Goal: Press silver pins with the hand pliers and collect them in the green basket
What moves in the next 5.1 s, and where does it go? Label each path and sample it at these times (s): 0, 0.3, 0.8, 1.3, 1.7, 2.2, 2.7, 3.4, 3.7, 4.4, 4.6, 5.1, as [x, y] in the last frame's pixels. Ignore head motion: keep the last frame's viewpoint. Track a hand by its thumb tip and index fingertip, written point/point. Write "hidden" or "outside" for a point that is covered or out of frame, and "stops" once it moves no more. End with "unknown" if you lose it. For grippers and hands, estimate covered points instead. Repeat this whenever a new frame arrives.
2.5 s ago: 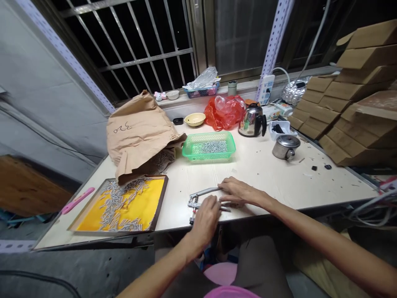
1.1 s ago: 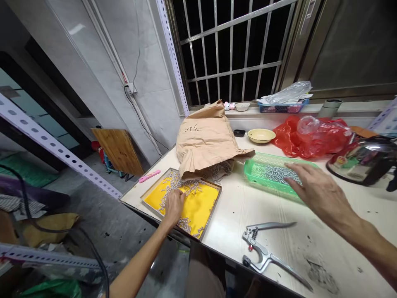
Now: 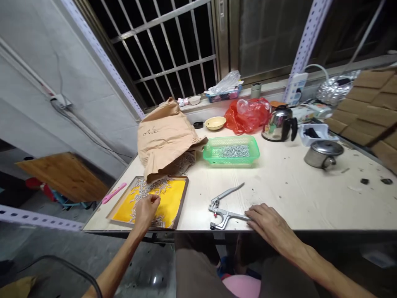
silver hand pliers: [225, 214] [227, 212] [229, 208] [230, 208] [231, 207] [231, 207] [238, 203] [240, 203] [231, 202] [225, 206] [221, 204] [214, 215]
small silver pin: [159, 197] [210, 215] [218, 216] [219, 217] [219, 216] [218, 217] hidden hidden hidden hidden hidden hidden
left hand: [161, 199]/[161, 201] [214, 212]/[209, 218] [222, 214]/[214, 220] [224, 216]/[217, 221] [225, 217]/[217, 221] [223, 216]/[216, 223] [236, 211]/[240, 195] [241, 206]/[237, 205] [242, 214]/[245, 205] [259, 259]/[261, 247] [208, 244]/[212, 239] [158, 194]/[158, 197]
right hand: [251, 219]/[246, 217] [247, 215]/[247, 218] [249, 206]/[249, 210] [249, 207]/[248, 210] [242, 213]/[232, 181] [240, 209]/[233, 191] [246, 213]/[238, 191] [245, 206]/[246, 206] [247, 203]/[248, 200] [213, 221]/[216, 223] [208, 221]/[210, 224] [225, 152]/[225, 149]

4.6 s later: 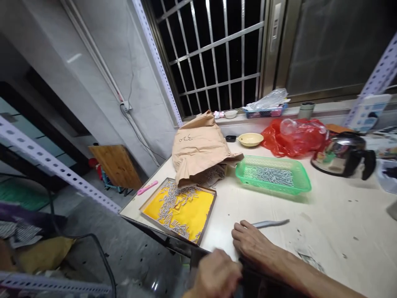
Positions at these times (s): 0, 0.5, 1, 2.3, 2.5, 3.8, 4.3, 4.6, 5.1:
silver hand pliers: [258, 234] [254, 246] [254, 246] [254, 246] [258, 247] [270, 242] [269, 242] [268, 242] [277, 239]
small silver pin: hidden hidden [193, 206] [204, 221] [231, 232] [248, 244] [249, 246] hidden hidden
left hand: [241, 279]/[246, 274] [186, 199]/[186, 202] [195, 202]/[194, 209] [206, 225]/[203, 221] [235, 235]/[231, 233] [253, 248]/[244, 248] [254, 248]/[244, 248] unknown
right hand: [237, 247]/[239, 251] [269, 174]/[268, 170] [218, 206]/[215, 208] [217, 216]/[212, 212] [262, 242]/[255, 234] [289, 251]/[287, 256] [281, 257]/[270, 211] [280, 254]/[276, 222] [281, 251]/[283, 237]

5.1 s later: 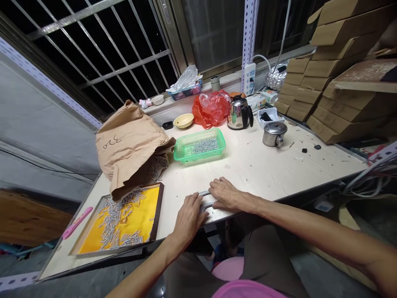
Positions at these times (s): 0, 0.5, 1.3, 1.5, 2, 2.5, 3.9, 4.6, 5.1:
silver hand pliers: [203, 202] [209, 199] [196, 206] [198, 209] [192, 208] [191, 211] [199, 209] stops
left hand: [205, 212]/[205, 200] [213, 206]/[215, 193] [215, 213]/[220, 204] [218, 215]/[223, 208] [165, 237]/[172, 226] [145, 221]/[151, 219] [195, 215]/[191, 219] [196, 221]/[189, 224] [197, 220]/[189, 224]
right hand: [214, 207]/[213, 196] [218, 205]/[217, 195] [216, 191]/[218, 190] [212, 180]/[214, 181] [187, 224]/[189, 225] [178, 160]/[171, 158] [212, 208]/[211, 210] [210, 210]/[211, 210] [211, 216]/[201, 184]

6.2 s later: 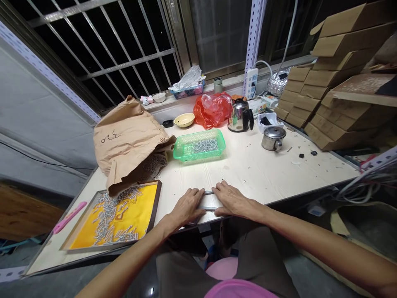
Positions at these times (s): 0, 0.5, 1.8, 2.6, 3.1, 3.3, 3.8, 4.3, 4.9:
silver hand pliers: [203, 204] [207, 199] [192, 210] [189, 223] [191, 219] [193, 213] [201, 203] stops
small silver pin: hidden hidden hidden hidden hidden [157, 217] [192, 212] [193, 211] [194, 217]
left hand: [204, 211]/[207, 192] [210, 201]/[210, 197] [216, 227]/[221, 215] [107, 231]/[114, 229] [119, 224]/[123, 224] [155, 215]/[157, 219] [191, 208]/[189, 217] [195, 208]/[190, 218] [198, 213]/[192, 223]
right hand: [217, 214]/[214, 195] [215, 199]/[215, 197] [184, 216]/[184, 220] [180, 174]/[179, 172] [200, 203]/[197, 199] [208, 215]/[206, 212] [215, 197]/[215, 200] [216, 198]/[216, 200] [212, 201]/[210, 191]

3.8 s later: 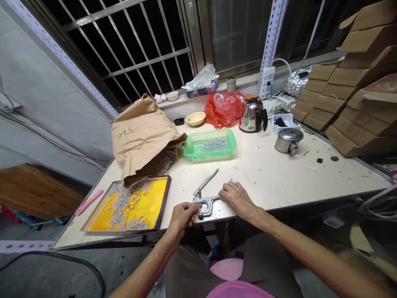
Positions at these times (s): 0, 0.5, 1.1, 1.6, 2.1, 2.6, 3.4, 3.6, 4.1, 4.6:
silver hand pliers: [209, 199] [209, 199] [210, 201] [210, 201] [210, 200] [215, 195] [218, 194] [217, 196] [210, 205] [207, 204]
left hand: [199, 203]/[196, 212] [204, 203]/[198, 213] [205, 208]/[199, 218] [206, 208]/[200, 216] [201, 203]/[200, 208] [218, 200]/[218, 184] [221, 197]/[221, 193] [222, 201]/[224, 191] [234, 214]/[238, 205] [240, 229]/[239, 209]
right hand: [223, 195]/[223, 198] [224, 195]/[224, 198] [220, 199]/[219, 188] [217, 203]/[207, 180] [217, 201]/[211, 188] [226, 201]/[219, 182] [225, 195]/[226, 193] [226, 196]/[225, 189] [218, 179]/[217, 180] [197, 217]/[200, 219]

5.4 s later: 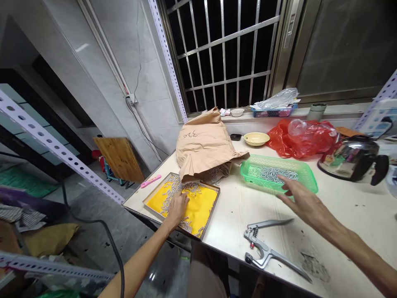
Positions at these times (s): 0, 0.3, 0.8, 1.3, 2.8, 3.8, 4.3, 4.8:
silver hand pliers: [266, 250] [266, 250] [266, 250] [266, 250] [267, 243] stops
small silver pin: hidden hidden [194, 206] [190, 209] [251, 231] [256, 245] stops
left hand: [187, 198]/[188, 200] [186, 200]/[187, 205] [198, 210]/[197, 208] [194, 211]/[192, 210] [255, 231]/[249, 233] [261, 248]/[249, 247] stops
right hand: [279, 194]/[277, 176] [243, 207]/[238, 193] [195, 205]/[195, 206] [192, 208]/[190, 210] [296, 261]/[284, 249] [295, 250]/[287, 248] [296, 251]/[287, 248] [288, 259]/[278, 213]

